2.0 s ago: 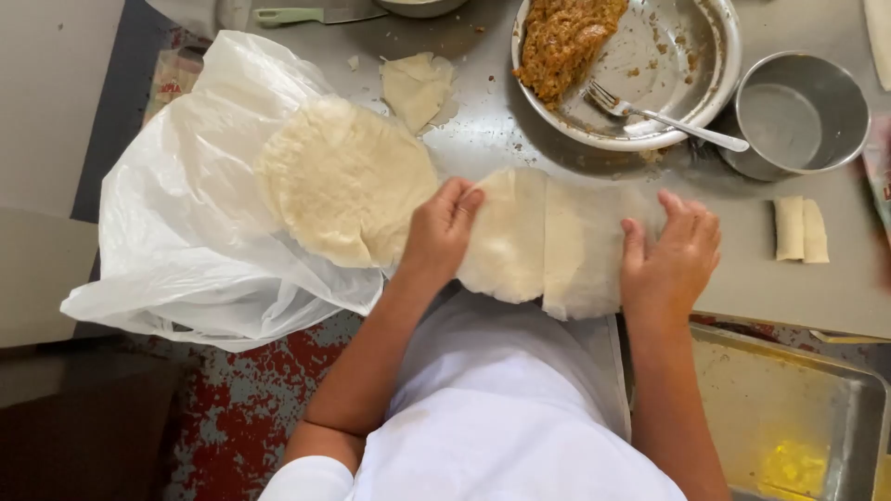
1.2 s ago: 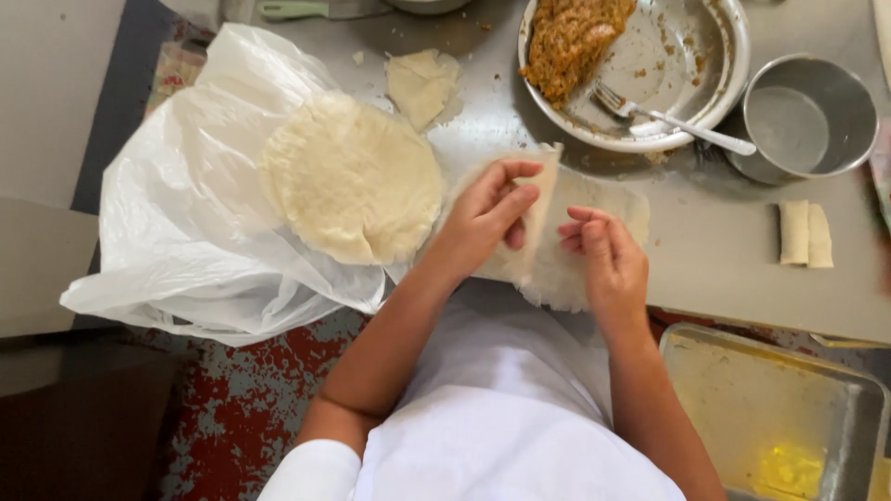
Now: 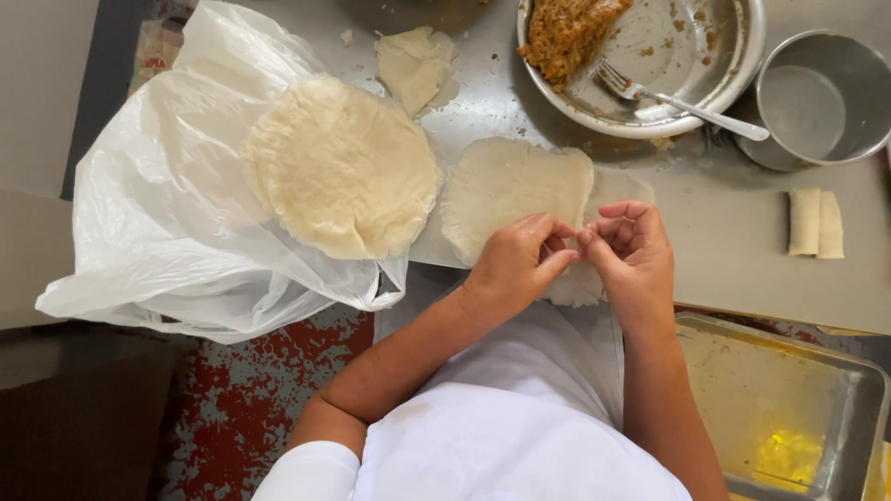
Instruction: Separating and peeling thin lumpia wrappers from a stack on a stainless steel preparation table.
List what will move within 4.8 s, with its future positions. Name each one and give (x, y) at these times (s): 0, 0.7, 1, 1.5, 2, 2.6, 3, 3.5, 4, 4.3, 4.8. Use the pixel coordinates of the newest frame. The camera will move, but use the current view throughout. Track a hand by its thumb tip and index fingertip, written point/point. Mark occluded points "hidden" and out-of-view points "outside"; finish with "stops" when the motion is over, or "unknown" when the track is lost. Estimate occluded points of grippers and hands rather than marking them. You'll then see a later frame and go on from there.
thin layered lumpia wrappers: (518, 206) (513, 207) (516, 206) (538, 207) (538, 207) (540, 211) (539, 211) (542, 215) stops
left hand: (573, 253)/(569, 238) (556, 241)/(560, 242) (555, 241)/(560, 246) (447, 216)/(451, 213) (464, 237)/(462, 252) (492, 257)/(493, 244) (497, 254)/(492, 227) (522, 257)/(523, 248) (507, 255)/(522, 260) (506, 248)/(517, 261) (511, 241)/(509, 247)
right hand: (584, 235)/(606, 213) (570, 242)/(594, 234) (569, 246)/(594, 237) (518, 275)/(524, 252) (496, 257)/(499, 257) (502, 267)/(512, 249) (500, 270)/(518, 248) (544, 250)/(537, 248) (532, 250)/(527, 249) (531, 249)/(528, 247) (543, 238)/(544, 242)

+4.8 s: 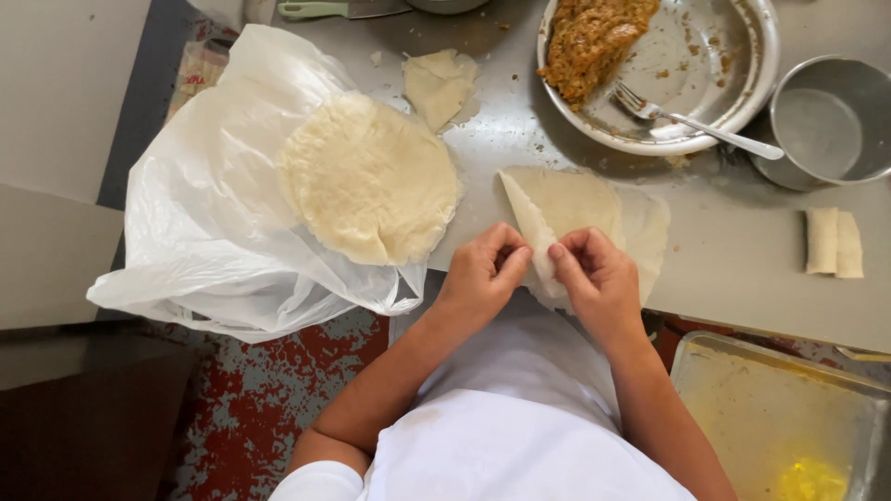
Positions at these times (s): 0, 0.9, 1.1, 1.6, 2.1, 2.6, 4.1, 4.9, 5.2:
thin layered lumpia wrappers: (560, 225) (560, 224) (557, 223) (560, 234) (553, 253) (558, 275) (519, 237) (563, 245) (572, 241)
left hand: (525, 249)/(523, 256) (510, 239)/(508, 229) (514, 243)/(519, 238) (515, 233)/(513, 218) (499, 237)/(502, 232) (537, 233)/(545, 231) (466, 197)/(472, 196) (542, 211)/(554, 166) (506, 310)/(527, 295)
right hand: (557, 248)/(557, 252) (532, 256)/(538, 235) (539, 254)/(547, 226) (547, 252)/(539, 243) (574, 231)/(569, 221) (561, 236)/(570, 207) (581, 212)/(587, 209) (644, 206)/(662, 190) (572, 198)/(565, 189)

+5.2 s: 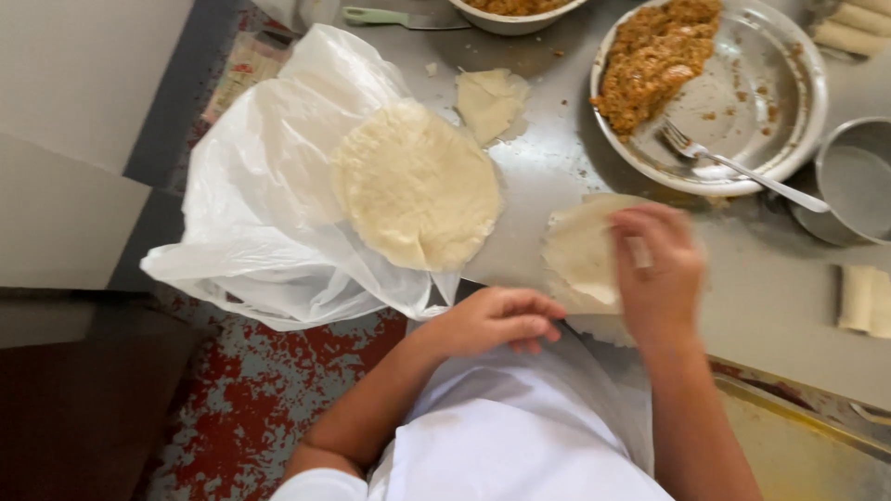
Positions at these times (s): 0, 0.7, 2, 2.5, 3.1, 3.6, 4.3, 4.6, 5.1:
small stack of lumpia wrappers: hidden (431, 175) (496, 173) (517, 205) (522, 223) (506, 215) (514, 233) (479, 222) (503, 191)
thin round lumpia wrapper: hidden hidden hidden hidden hidden (552, 225) (561, 241) (606, 253) (664, 261)
left hand: (542, 327)/(563, 315) (381, 231)/(377, 233) (497, 231)/(491, 193) (485, 213)/(496, 225) (480, 219)/(486, 226) (470, 209)/(478, 198) (478, 241)/(513, 207) (415, 220)/(431, 174) (522, 218)/(481, 143)
right hand: (619, 225)/(613, 215) (399, 250)/(402, 221) (539, 173)/(514, 167) (506, 219)/(507, 210) (551, 224)/(539, 213) (576, 208)/(562, 198) (586, 197)/(591, 203) (666, 227)/(677, 238) (545, 251)/(562, 215)

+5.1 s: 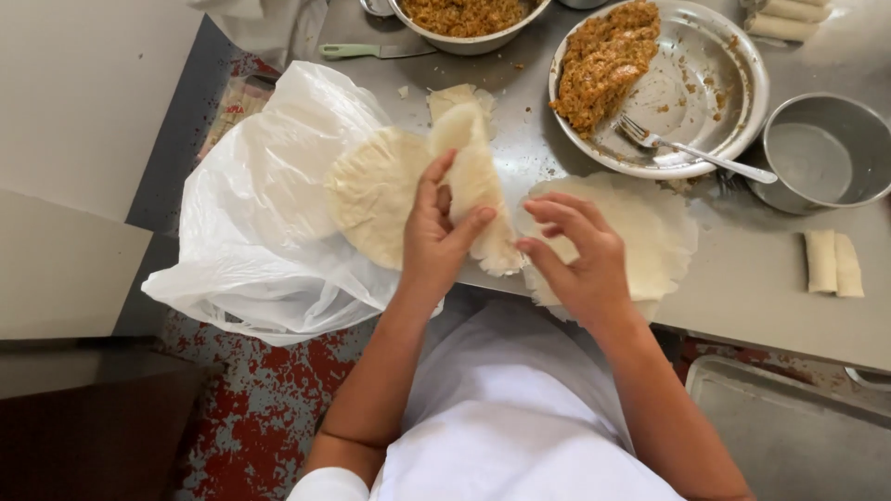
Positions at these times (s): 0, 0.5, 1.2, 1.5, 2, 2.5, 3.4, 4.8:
small stack of lumpia wrappers: (471, 188) (513, 174) (521, 195) (520, 201) (508, 210) (518, 212) (520, 226) (509, 222)
left hand: (491, 211)/(446, 146) (516, 218)/(521, 214) (498, 202)/(505, 213) (513, 224)/(515, 230) (499, 216)/(500, 203) (509, 215)/(514, 200) (511, 224)/(516, 201) (506, 214)/(513, 200)
right hand: (515, 239)/(526, 204) (534, 214)/(538, 202) (573, 200)/(569, 206) (547, 194)/(549, 195) (532, 200)/(539, 197) (555, 188)/(547, 195) (555, 192)/(556, 191) (548, 165)/(564, 181)

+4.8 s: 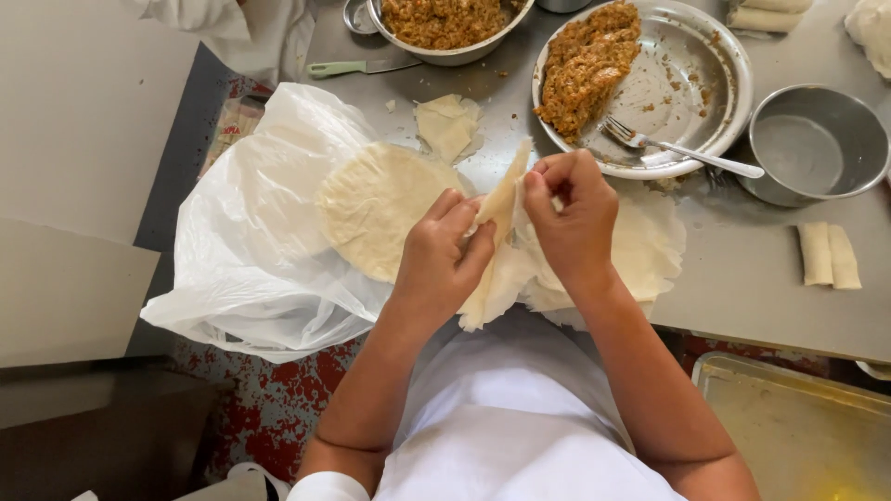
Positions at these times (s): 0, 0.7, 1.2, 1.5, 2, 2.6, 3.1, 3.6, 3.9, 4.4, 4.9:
small stack of lumpia wrappers: (496, 234) (491, 206) (492, 265) (479, 265) (474, 265) (509, 221) (535, 193) (518, 207) (464, 224) (531, 224) (435, 187)
thin round lumpia wrapper: hidden hidden hidden hidden hidden hidden (556, 217) (564, 228) (572, 254) (587, 249) (590, 245)
left hand: (491, 226)/(497, 212) (472, 195)/(474, 178) (510, 234)/(520, 183) (503, 230)/(515, 201) (495, 229)/(520, 206) (520, 221)/(532, 186) (509, 215)/(537, 177) (489, 213)/(496, 188) (415, 205)/(428, 204) (517, 204)/(521, 186) (400, 171)/(410, 161)
right hand: (532, 175)/(548, 190) (544, 182)/(559, 185) (515, 197)/(518, 180) (524, 202)/(526, 193) (535, 199)/(534, 200) (523, 203)/(538, 210) (533, 190)/(578, 160) (580, 182)/(587, 191) (617, 200)/(630, 207) (617, 214)/(619, 192) (543, 247)/(556, 210)

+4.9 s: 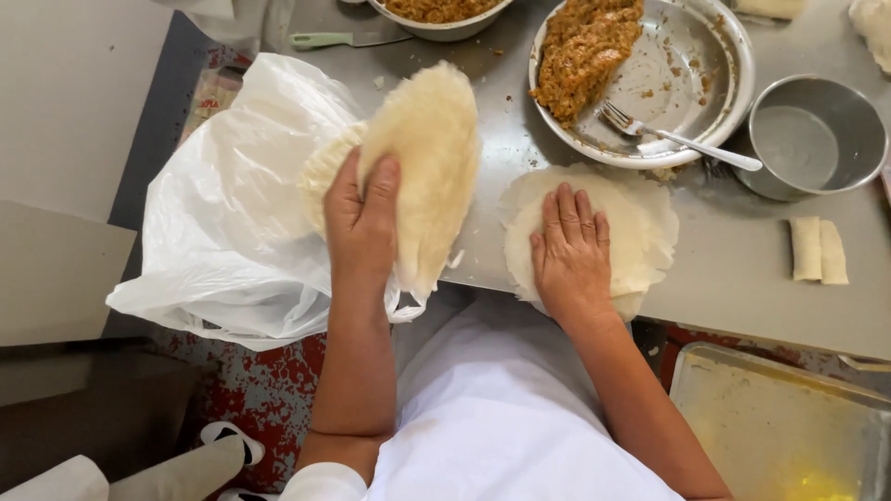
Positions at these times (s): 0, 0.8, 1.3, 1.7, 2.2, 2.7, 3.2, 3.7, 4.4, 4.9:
small stack of lumpia wrappers: (425, 174) (469, 194) (492, 200) (497, 205) (484, 205) (474, 213) (462, 220) (496, 199) (454, 199) (428, 199)
thin round lumpia wrapper: hidden hidden hidden hidden hidden (504, 230) (497, 248) (518, 245) (574, 247) (590, 236)
left hand: (387, 157)/(397, 145) (469, 215)/(467, 201) (480, 221)/(478, 223) (475, 228)/(476, 234) (446, 216)/(449, 212) (450, 216)/(450, 208) (482, 239)/(438, 186) (488, 220)/(489, 209) (396, 171)/(393, 176) (371, 171)/(365, 170)
right hand: (534, 236)/(549, 198) (473, 245)/(489, 212) (527, 207)/(528, 213) (529, 198)/(535, 203) (519, 212)/(513, 206) (518, 203)/(511, 201) (492, 204)/(488, 196) (521, 189)/(523, 179) (638, 218)/(652, 225) (674, 202)/(688, 220)

